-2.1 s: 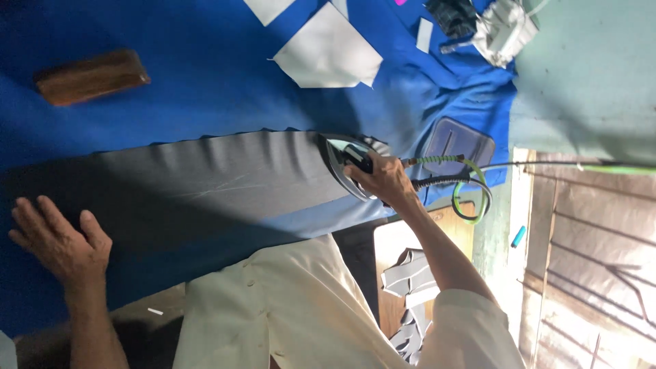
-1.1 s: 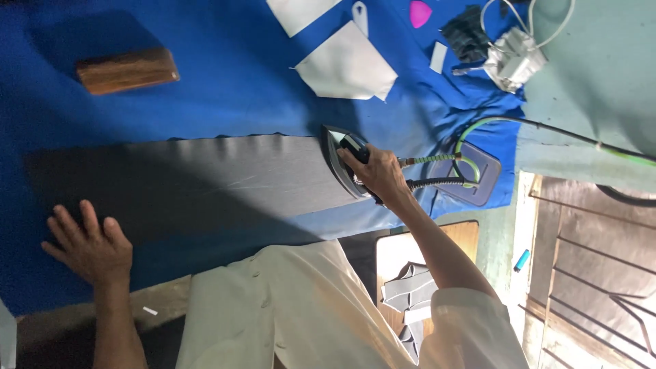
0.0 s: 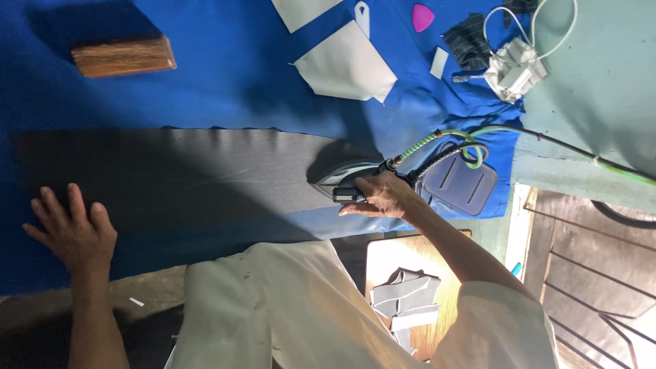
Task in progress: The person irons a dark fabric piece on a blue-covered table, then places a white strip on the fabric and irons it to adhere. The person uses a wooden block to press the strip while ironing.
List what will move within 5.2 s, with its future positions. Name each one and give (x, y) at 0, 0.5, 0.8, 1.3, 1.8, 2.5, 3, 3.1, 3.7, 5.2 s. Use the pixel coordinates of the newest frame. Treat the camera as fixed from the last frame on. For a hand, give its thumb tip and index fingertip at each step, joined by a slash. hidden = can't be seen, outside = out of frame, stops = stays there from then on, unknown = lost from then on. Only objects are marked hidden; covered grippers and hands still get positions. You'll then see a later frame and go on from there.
black steam iron: (351, 182) (269, 192) (176, 205) (35, 230) (34, 228) (17, 215) (14, 178) (2, 176) (138, 176) (256, 151)
left hand: (94, 205)/(71, 187) (42, 218)/outside (20, 217)/outside outside outside outside outside outside (91, 163)/(57, 136) (149, 168)/(135, 140)
right hand: (344, 212)/(368, 194) (257, 229)/(285, 206) (164, 248)/(191, 220) outside/(55, 245) outside/(12, 233) outside/(43, 229) outside/(39, 180) outside/(25, 176) (98, 171)/(156, 176) (233, 142)/(265, 155)

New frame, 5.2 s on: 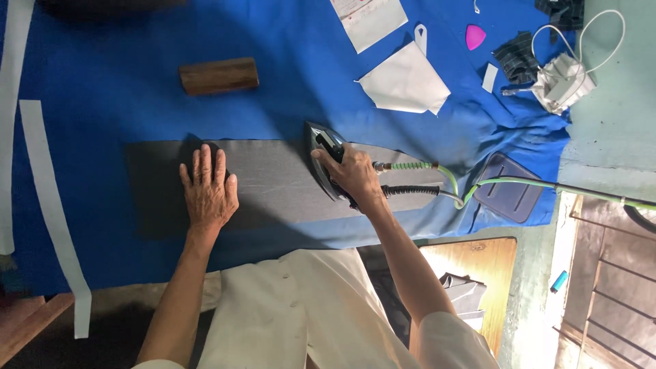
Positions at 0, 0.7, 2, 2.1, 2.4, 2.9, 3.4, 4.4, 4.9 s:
black steam iron: (331, 160) (305, 178) (334, 182) (358, 179) (403, 172) (371, 163) (371, 161) (315, 167) (242, 170)
left hand: (233, 175)/(223, 150) (187, 177)/(179, 157) (190, 181)/(176, 158) (191, 181)/(177, 158) (192, 181)/(172, 162) (203, 205)/(188, 190) (172, 213)/(159, 200) (145, 210)/(138, 194) (129, 196)/(122, 182)
right hand: (314, 151)/(336, 163) (280, 204)/(295, 183) (316, 202)/(340, 192) (346, 196)/(366, 191) (396, 179)/(416, 174) (364, 182)/(370, 171) (362, 180)/(366, 164) (292, 204)/(305, 181) (216, 209)/(231, 180)

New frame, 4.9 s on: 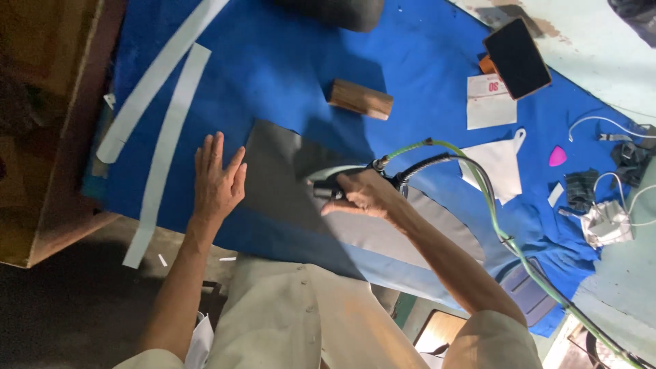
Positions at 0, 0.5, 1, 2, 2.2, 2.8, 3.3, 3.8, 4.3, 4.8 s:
black steam iron: (343, 183) (298, 147) (304, 154) (468, 239) stops
white fabric strip with square ends: (163, 154) (163, 154) (172, 145) (270, 225) (315, 229) (313, 218) (324, 222) stops
left hand: (244, 163)/(244, 148) (181, 155)/(159, 143) (179, 154)/(161, 148) (249, 226)/(243, 221) (290, 224)/(285, 218) (277, 200)/(275, 204) (258, 199)/(255, 207) (257, 200)/(255, 209) (314, 240)/(322, 229) (321, 246)/(333, 234)
right hand: (324, 211)/(344, 192) (265, 163)/(293, 150) (267, 166)/(305, 163) (473, 238)/(489, 233) (454, 261)/(430, 248) (396, 250)/(393, 249) (403, 250)/(403, 256) (401, 250)/(404, 256) (401, 249)/(402, 256) (402, 250)/(411, 259)

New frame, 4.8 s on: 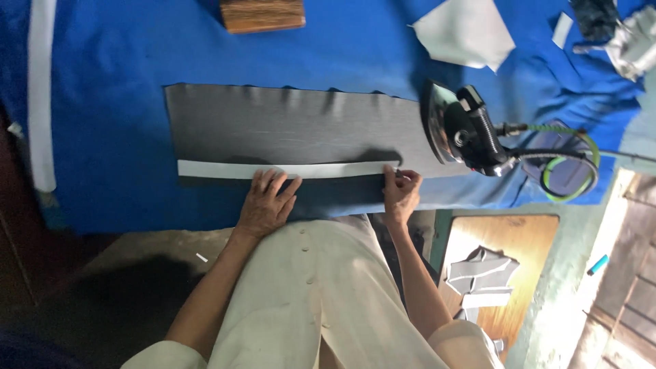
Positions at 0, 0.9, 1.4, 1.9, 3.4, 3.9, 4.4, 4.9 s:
black steam iron: (461, 128) (458, 123) (455, 127) (381, 185) (367, 173) (368, 174) (372, 175) (374, 174)
left hand: (294, 196)/(301, 179) (293, 198)/(301, 181) (293, 199)/(301, 180) (294, 197)/(302, 180) (253, 199)/(252, 178) stops
right hand: (387, 168)/(403, 174) (461, 129)/(499, 115) (443, 122)/(464, 130) (378, 205)/(391, 194) (362, 202)/(375, 193) (372, 201)/(381, 190) (377, 199)/(382, 189) (380, 199)/(383, 190)

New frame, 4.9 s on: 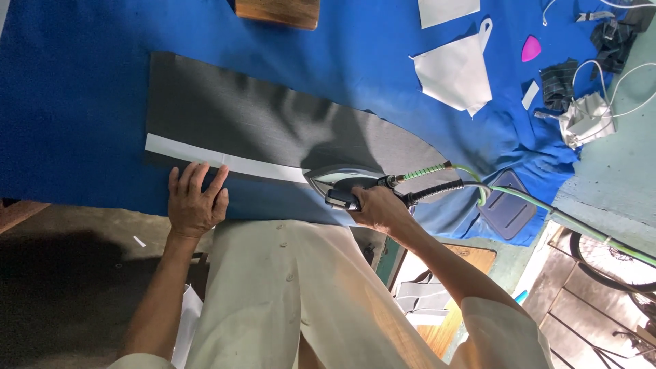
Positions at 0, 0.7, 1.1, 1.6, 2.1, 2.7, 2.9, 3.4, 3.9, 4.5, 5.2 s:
black steam iron: (348, 188) (353, 188) (362, 188) (374, 188) (354, 192) (285, 179) (284, 179) (284, 180) (289, 181) (297, 182) (326, 190)
left hand: (226, 190)/(228, 168) (226, 189)/(228, 168) (226, 189)/(229, 168) (227, 189)/(229, 167) (223, 190)/(228, 169) (221, 191)/(225, 169) (213, 191)/(214, 169) (201, 187)/(206, 166) stops
right hand: (352, 214)/(356, 205) (359, 212)/(364, 205) (367, 213)/(371, 205) (378, 214)/(381, 204) (351, 219)/(360, 209) (287, 210)/(292, 200) (285, 212)/(292, 201) (281, 213)/(291, 204) (291, 213)/(296, 208) (298, 214)/(304, 209) (327, 218)/(331, 210)

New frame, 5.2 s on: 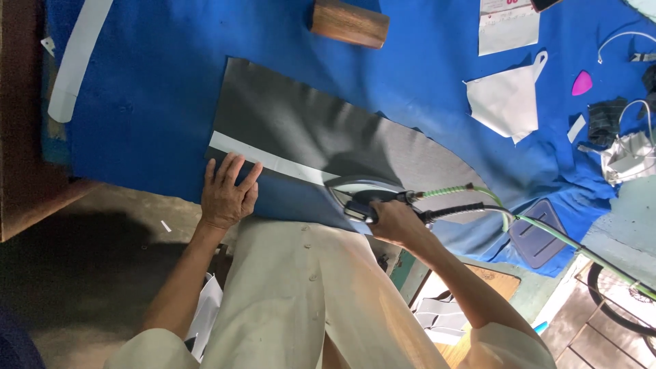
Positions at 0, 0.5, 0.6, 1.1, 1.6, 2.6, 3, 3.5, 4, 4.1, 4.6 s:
black steam iron: (369, 200) (311, 182) (293, 172) (290, 167) (296, 166) (295, 172) (298, 173) (296, 173) (290, 176) stops
left hand: (256, 184)/(263, 164) (251, 185)/(244, 162) (251, 185)/(243, 161) (240, 176)/(238, 156) (217, 167)/(219, 149) stops
right hand: (368, 228)/(371, 220) (305, 210)/(319, 200) (294, 202)/(302, 190) (294, 198)/(298, 183) (293, 195)/(297, 185) (289, 210)/(305, 166) (300, 204)/(305, 160) (295, 204)/(304, 162) (276, 206)/(298, 160) (285, 191)/(299, 157) (272, 194)/(295, 170)

